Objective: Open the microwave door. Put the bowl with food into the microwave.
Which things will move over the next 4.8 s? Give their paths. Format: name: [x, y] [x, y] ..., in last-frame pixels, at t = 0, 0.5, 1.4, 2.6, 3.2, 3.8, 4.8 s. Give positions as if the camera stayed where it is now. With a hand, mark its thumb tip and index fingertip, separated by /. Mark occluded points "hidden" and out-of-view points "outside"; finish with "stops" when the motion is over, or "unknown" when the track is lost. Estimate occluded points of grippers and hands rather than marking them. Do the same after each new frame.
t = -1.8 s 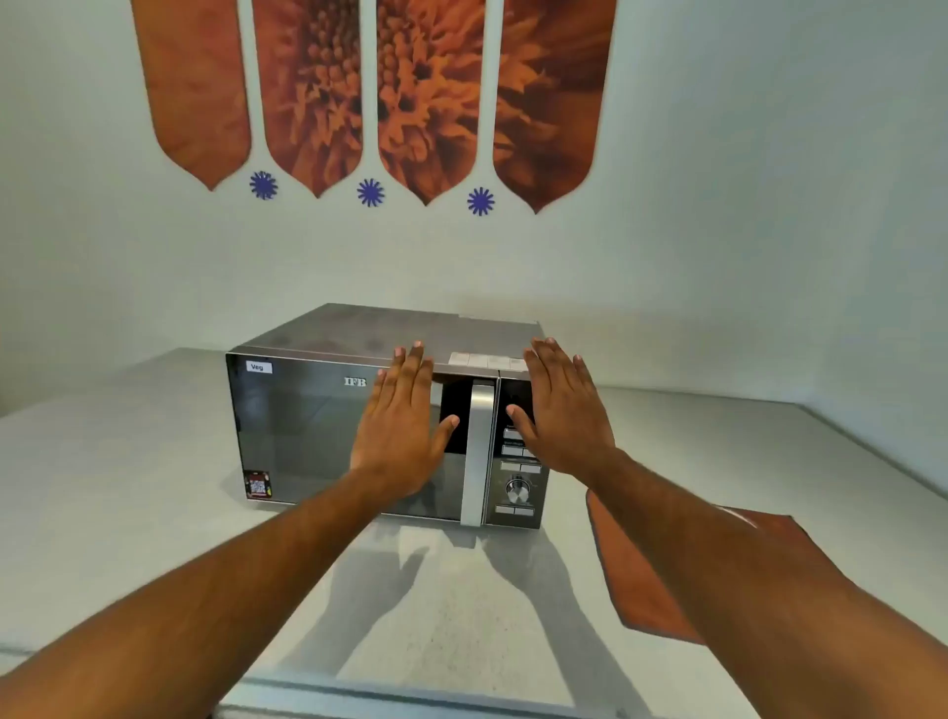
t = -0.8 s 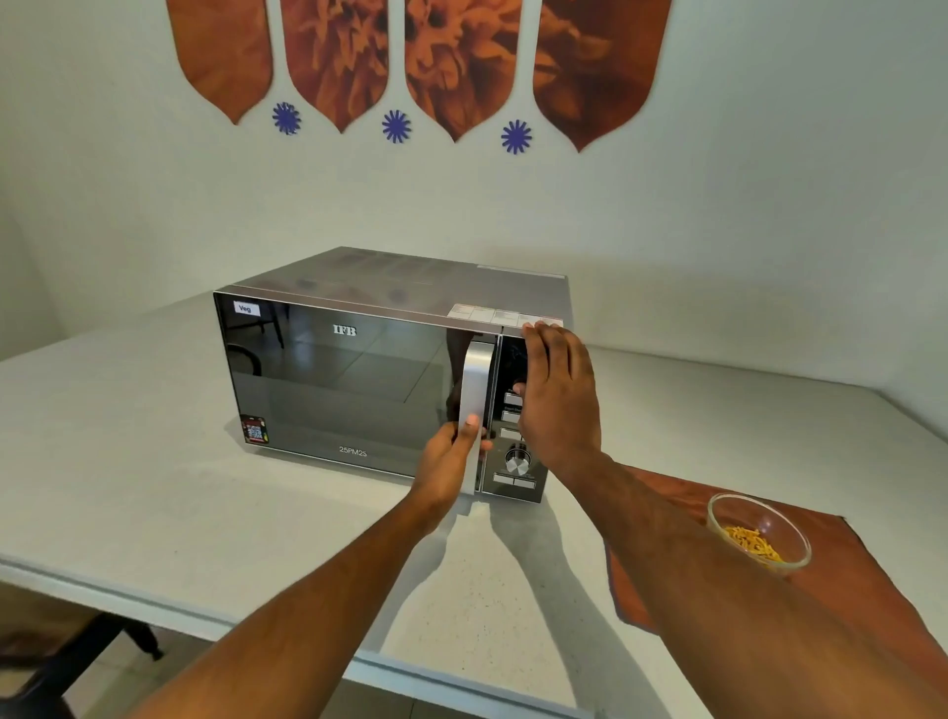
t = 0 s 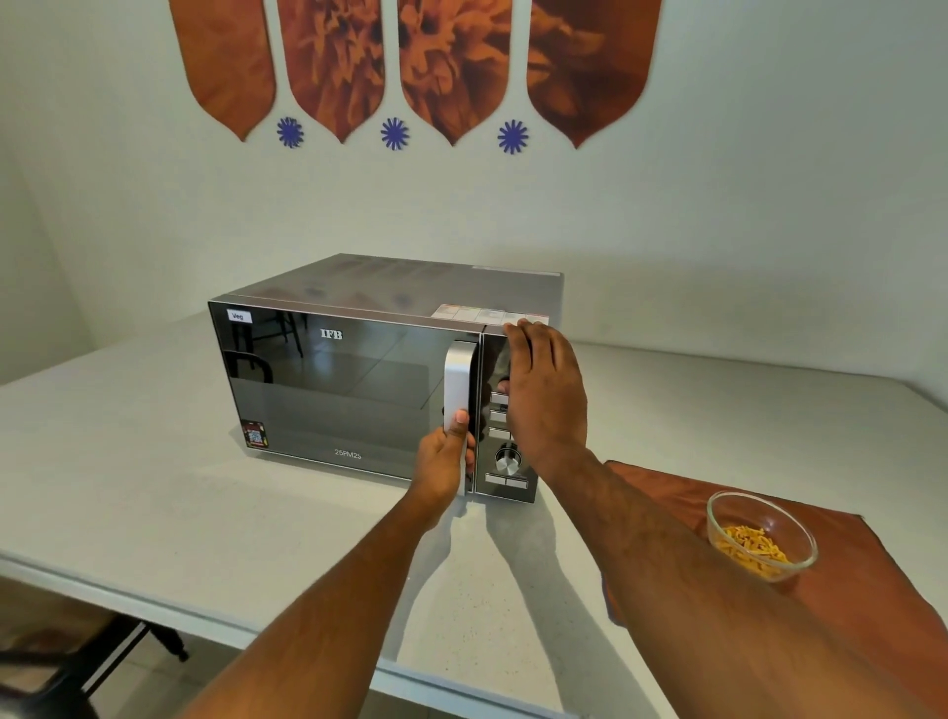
dark glass microwave door with silver handle: [345, 397] [311, 420] [113, 517] [74, 470] [98, 440] stops
left hand: [462, 411]/[478, 443] [392, 481]/[419, 516] [147, 468]/[55, 498] [108, 439]/[15, 369] [349, 397]/[285, 332] [622, 429]/[577, 359] [725, 497]/[746, 503]
right hand: [509, 395]/[523, 327] [507, 404]/[519, 328] [474, 407]/[517, 329] [479, 406]/[516, 330] [530, 434]/[572, 366] [701, 474]/[748, 428] [806, 515]/[775, 511]

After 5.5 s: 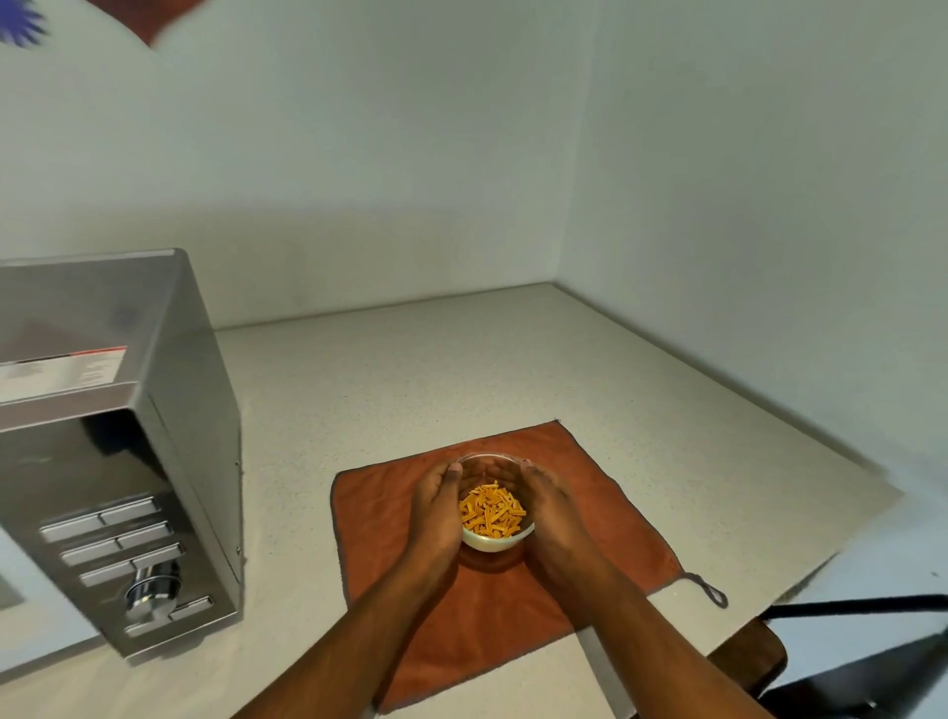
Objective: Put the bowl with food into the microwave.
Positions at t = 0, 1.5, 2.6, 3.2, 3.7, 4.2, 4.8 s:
small glass bowl of yellow snacks: [492, 504] outside outside outside outside outside outside
left hand: [454, 466]/[477, 466] outside outside outside outside outside outside
right hand: [523, 465]/[496, 470] outside outside outside outside outside outside

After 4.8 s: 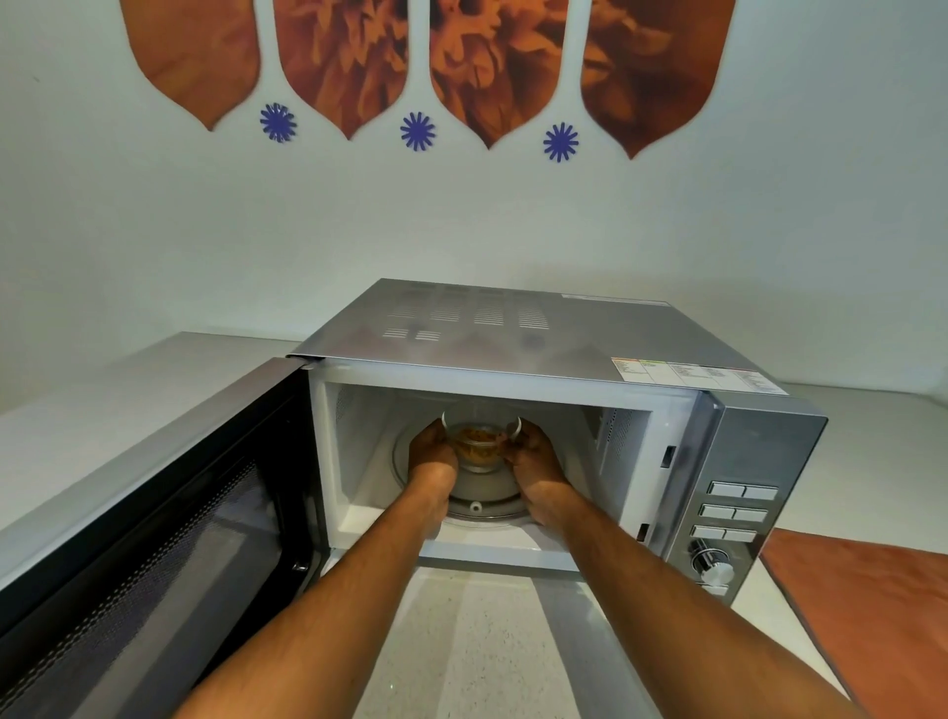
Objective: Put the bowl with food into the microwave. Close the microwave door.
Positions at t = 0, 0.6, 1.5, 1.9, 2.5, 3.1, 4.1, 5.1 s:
dark glass microwave door with silver handle: [148, 586] [148, 586] [148, 586] [148, 586] [38, 651] outside [510, 568] [507, 514]
small glass bowl of yellow snacks: [480, 442] [482, 444] [515, 452] [515, 452] [515, 452] [515, 452] hidden hidden
left hand: [447, 428]/[469, 428] [443, 450]/[445, 439] [391, 596]/[359, 544] [267, 688]/[171, 597] outside unknown
right hand: [497, 437]/[495, 422] [513, 431]/[542, 415] [576, 542]/[563, 511] [690, 490]/[678, 434] [756, 489]/[761, 385] [760, 480]/[759, 386] [739, 482]/[752, 382] [725, 482]/[740, 383]

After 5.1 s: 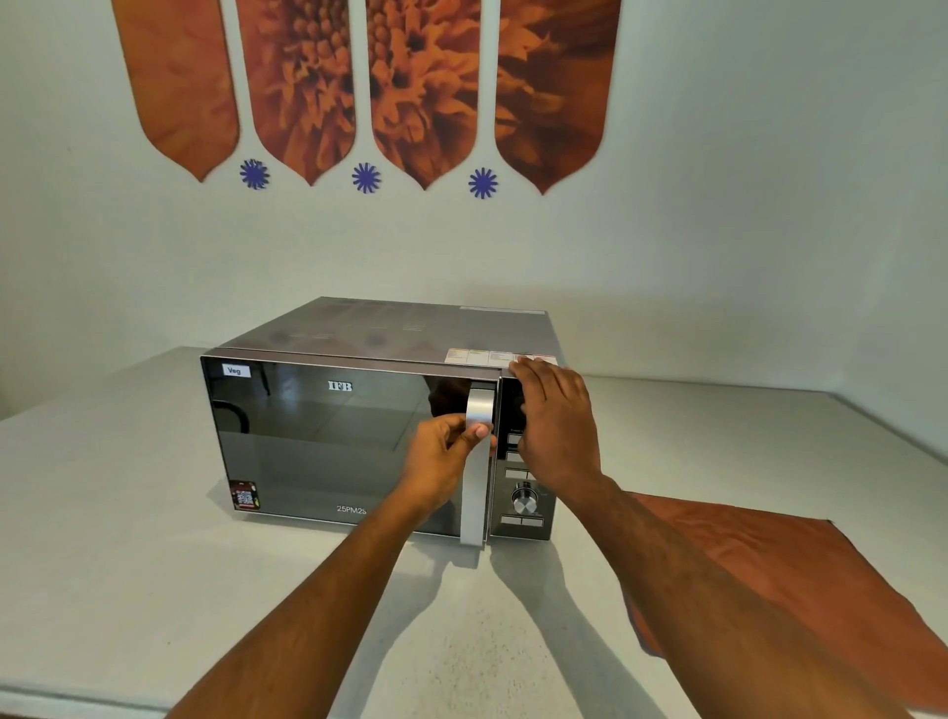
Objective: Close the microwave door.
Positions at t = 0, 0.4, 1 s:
left hand: [487, 427]/[491, 426] [489, 421]/[492, 423] [455, 422]/[458, 393]
right hand: [514, 431]/[520, 361] [514, 427]/[518, 361] [514, 408]/[519, 355]

